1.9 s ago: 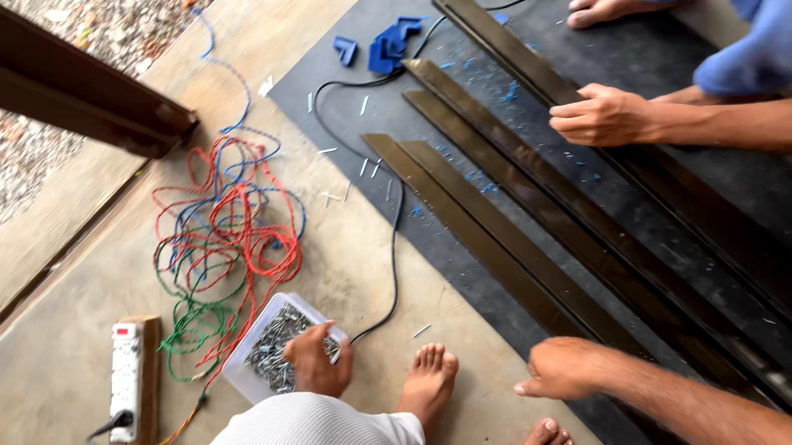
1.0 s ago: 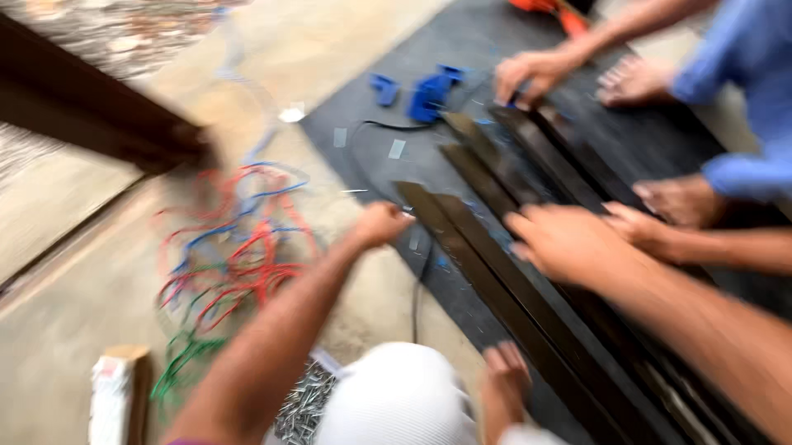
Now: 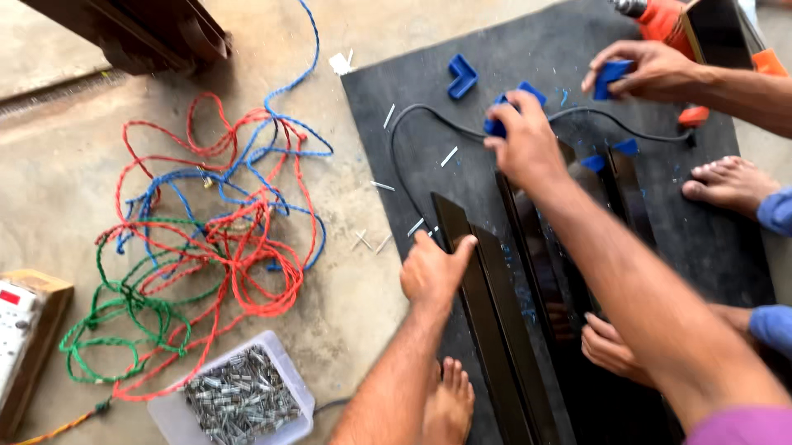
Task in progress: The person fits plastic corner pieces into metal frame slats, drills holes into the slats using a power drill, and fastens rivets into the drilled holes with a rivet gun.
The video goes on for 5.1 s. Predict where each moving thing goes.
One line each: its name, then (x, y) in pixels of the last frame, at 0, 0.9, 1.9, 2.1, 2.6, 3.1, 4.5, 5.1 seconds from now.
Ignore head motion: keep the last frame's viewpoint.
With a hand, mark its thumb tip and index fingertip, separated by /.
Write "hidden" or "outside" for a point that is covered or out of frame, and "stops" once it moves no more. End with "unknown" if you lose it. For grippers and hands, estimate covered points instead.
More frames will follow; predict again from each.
blue plastic corner piece: (497, 120) (458, 201) (483, 174) (477, 187) (458, 205) (454, 221) (467, 220) (462, 214)
blue plastic corner piece: (521, 120) (521, 120) (521, 120) (521, 120) (521, 120) (521, 120) (497, 178) (529, 207)
dark metal frame slat: (483, 321) (488, 339) (488, 338) (491, 341) (492, 346) (492, 347) (489, 351) (462, 265)
dark metal frame slat: (514, 328) (514, 328) (514, 328) (514, 328) (514, 328) (514, 328) (514, 328) (541, 355)
left hand: (473, 241)/(427, 249) (461, 244)/(432, 235) (456, 234)/(450, 227) (455, 232)/(447, 221) (443, 236)/(450, 216) (443, 235)/(442, 215) (471, 234)/(467, 228) (492, 240)/(500, 264)
right hand: (488, 140)/(494, 112) (464, 195)/(455, 192) (483, 184)/(488, 169) (481, 199)/(480, 174) (461, 214)/(450, 190) (457, 228)/(443, 216) (512, 168)/(509, 163) (523, 207)/(524, 196)

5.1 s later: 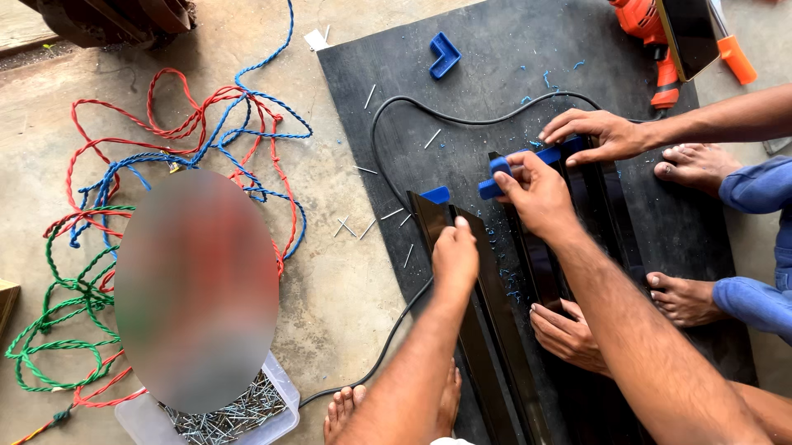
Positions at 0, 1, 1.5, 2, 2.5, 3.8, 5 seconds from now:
blue plastic corner piece: (496, 179) (478, 192) (477, 188) (498, 176) (512, 168) (486, 181) (470, 208)
dark metal frame slat: (504, 324) (511, 326) (514, 320) (518, 314) (520, 316) (516, 315) (511, 318)
left hand: (461, 213)/(469, 237) (501, 244)/(466, 237) (502, 230)/(468, 236) (511, 230)/(479, 239) (512, 229)/(494, 232) (506, 228)/(497, 229) (487, 229)/(474, 230)
right hand: (492, 178)/(493, 167) (487, 199)/(472, 176) (483, 188)/(479, 170) (505, 173)/(490, 158) (523, 178)/(508, 173) (491, 180)/(482, 162) (472, 205)/(461, 205)

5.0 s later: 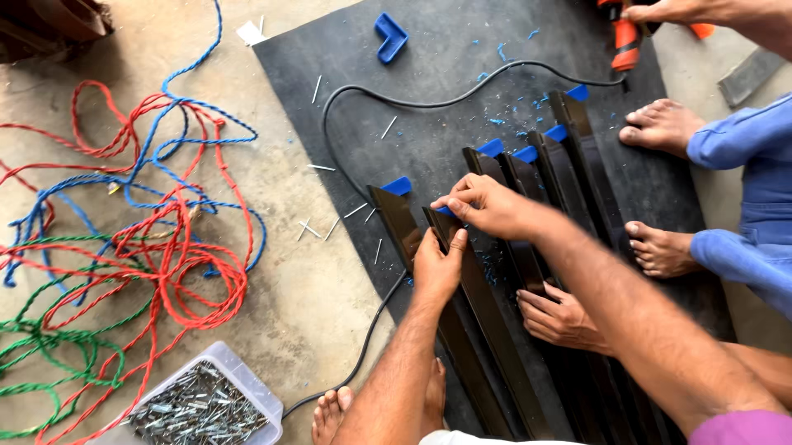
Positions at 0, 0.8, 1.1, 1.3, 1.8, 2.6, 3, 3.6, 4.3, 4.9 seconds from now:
blue plastic corner piece: (445, 209) (452, 177) stops
dark metal frame slat: (495, 321) (512, 335) (491, 319) stops
left hand: (465, 231)/(452, 231) (477, 226)/(456, 237) (461, 188)/(442, 201) (343, 213)/(323, 218) outside outside/(242, 430) (267, 410)/(252, 390) (378, 307)/(359, 318) (332, 366)/(302, 369) outside
right hand: (447, 209)/(436, 208) (466, 269)/(490, 229) (460, 267)/(491, 225) (442, 257)/(460, 242) (386, 365)/(390, 341) (380, 409)/(392, 385) (386, 418)/(403, 396) (403, 268)/(400, 265) (434, 259)/(410, 266) (477, 238)/(450, 263)

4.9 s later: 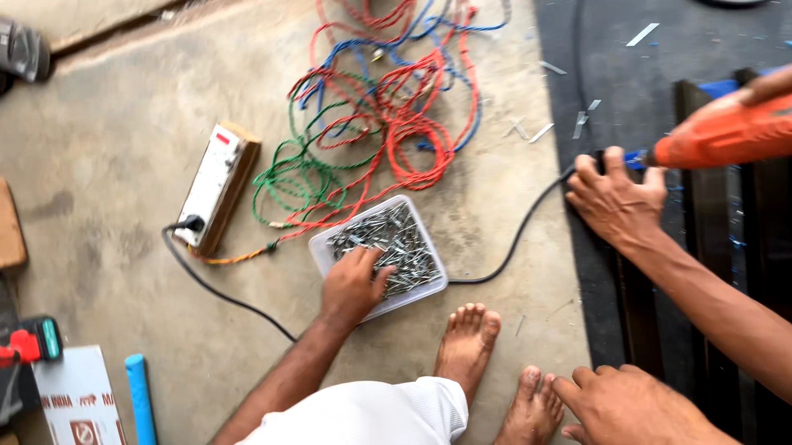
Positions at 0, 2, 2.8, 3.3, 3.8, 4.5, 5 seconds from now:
left hand: (392, 269)/(379, 253) (460, 300)/(459, 293) (553, 338)/(562, 322) (580, 369)/(596, 351) (217, 338)/(220, 339) (549, 295)/(533, 282) (588, 316)/(583, 308)
right hand: (664, 149)/(622, 169) (459, 233)/(464, 238) (418, 296)/(438, 285) (412, 321)/(414, 322) outside (555, 355)/(573, 358) (580, 345)/(593, 342)

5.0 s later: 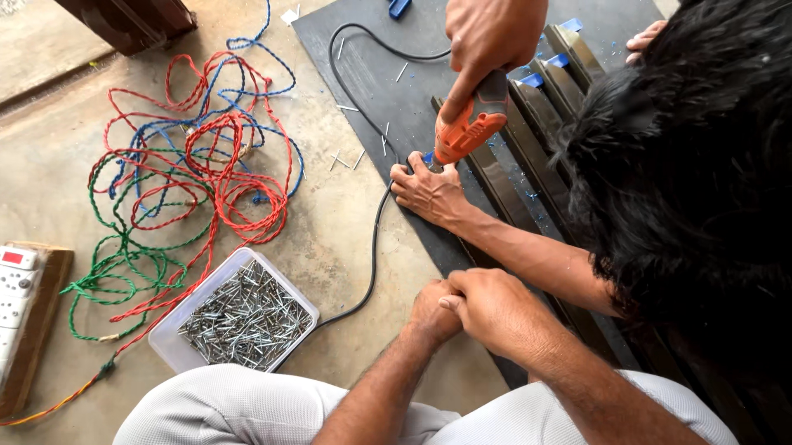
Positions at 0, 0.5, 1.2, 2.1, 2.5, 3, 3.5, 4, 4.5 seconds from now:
left hand: (472, 305)/(467, 301) (478, 289)/(481, 280) (479, 279)/(497, 261) (477, 273)/(495, 256) (472, 263)/(471, 239) (409, 181)/(422, 173) (471, 232)/(469, 204) (477, 249)/(477, 220) (472, 248)/(472, 220)
right hand: (441, 304)/(455, 302) (440, 267)/(438, 257) (439, 186)/(448, 183) (427, 145)/(435, 147) (440, 154)/(450, 132) (418, 207)/(422, 183) (434, 127)/(429, 118) (426, 133)/(418, 104) (423, 132)/(425, 114)

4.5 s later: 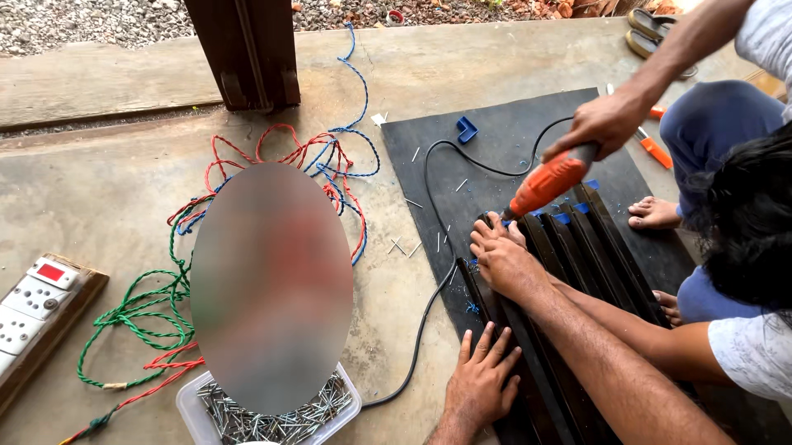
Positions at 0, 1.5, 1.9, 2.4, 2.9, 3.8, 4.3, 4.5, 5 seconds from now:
left hand: (515, 379)/(517, 350) (514, 380)/(515, 350) (519, 383)/(520, 349) (532, 383)/(532, 348) (524, 372)/(526, 348) (454, 318)/(486, 314) (500, 337)/(504, 330) (496, 331)/(507, 331) (525, 351)/(525, 325)
right hand: (477, 257)/(482, 242) (479, 251)/(475, 232) (482, 260)/(485, 247) (311, 400)/(301, 383) (308, 404)/(306, 403) (486, 354)/(482, 340) (515, 346)/(512, 352) (505, 347)/(505, 347) (540, 241)/(540, 231)

